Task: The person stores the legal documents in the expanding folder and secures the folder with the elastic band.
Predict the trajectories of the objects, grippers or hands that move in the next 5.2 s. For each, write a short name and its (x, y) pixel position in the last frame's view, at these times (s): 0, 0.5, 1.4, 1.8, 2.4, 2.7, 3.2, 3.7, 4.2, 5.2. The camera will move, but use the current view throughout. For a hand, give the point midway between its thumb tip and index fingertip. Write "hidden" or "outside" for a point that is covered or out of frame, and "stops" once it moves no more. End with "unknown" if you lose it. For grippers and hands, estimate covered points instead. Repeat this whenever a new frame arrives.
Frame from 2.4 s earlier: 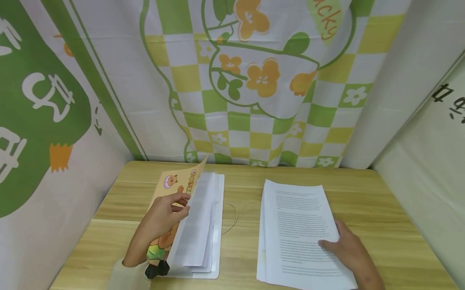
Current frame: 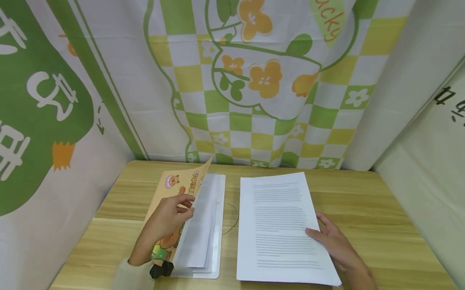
stack of printed documents: (280, 228) (264, 225) (247, 222) (244, 219) (234, 213) (231, 212) (226, 211) (222, 212) (220, 214) (219, 217)
right hand: (308, 220) (290, 214) (274, 210) (272, 208) (263, 202) (260, 202) (255, 202) (249, 203) (245, 205) (250, 206)

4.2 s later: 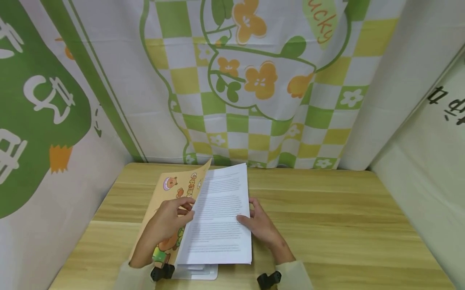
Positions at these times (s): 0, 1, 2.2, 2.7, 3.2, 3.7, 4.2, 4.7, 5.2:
stack of printed documents: (217, 215) (217, 218) (209, 216) (210, 217) (207, 217) (204, 219) (202, 220) stops
right hand: (242, 206) (247, 207) (236, 208) (237, 209) (229, 209) (221, 210) (216, 211) (213, 211) (211, 211)

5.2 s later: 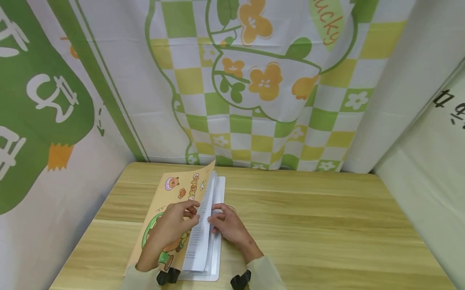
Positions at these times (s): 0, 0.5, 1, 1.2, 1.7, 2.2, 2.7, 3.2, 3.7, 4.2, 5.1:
stack of printed documents: (202, 222) (203, 224) (205, 228) (207, 233) hidden hidden hidden hidden hidden hidden hidden
thin elastic cord loop: hidden hidden hidden hidden (237, 218) (237, 218) (239, 217) (238, 217) (238, 217) (236, 218) (222, 218)
left hand: (203, 209) (205, 210) (209, 213) (211, 215) (214, 222) (217, 223) (218, 226) (215, 223) (207, 220) (204, 217) (204, 217)
right hand: (213, 212) (212, 213) (215, 215) (219, 216) (232, 215) (239, 215) (242, 214) (241, 215) (240, 215) (239, 215) (226, 214)

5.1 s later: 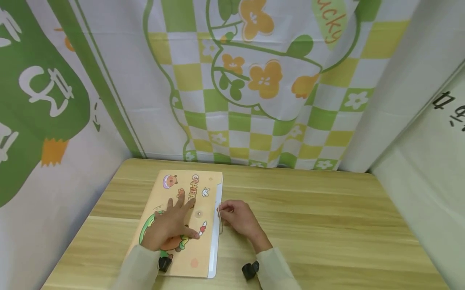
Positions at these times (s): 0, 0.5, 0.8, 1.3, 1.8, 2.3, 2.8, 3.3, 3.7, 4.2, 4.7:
thin elastic cord loop: (219, 216) (208, 214) (205, 215) (202, 214) hidden hidden hidden hidden hidden hidden hidden
right hand: (223, 212) (212, 215) (210, 215) (208, 214) (207, 213) (205, 213) (201, 210) (196, 210) (200, 212) stops

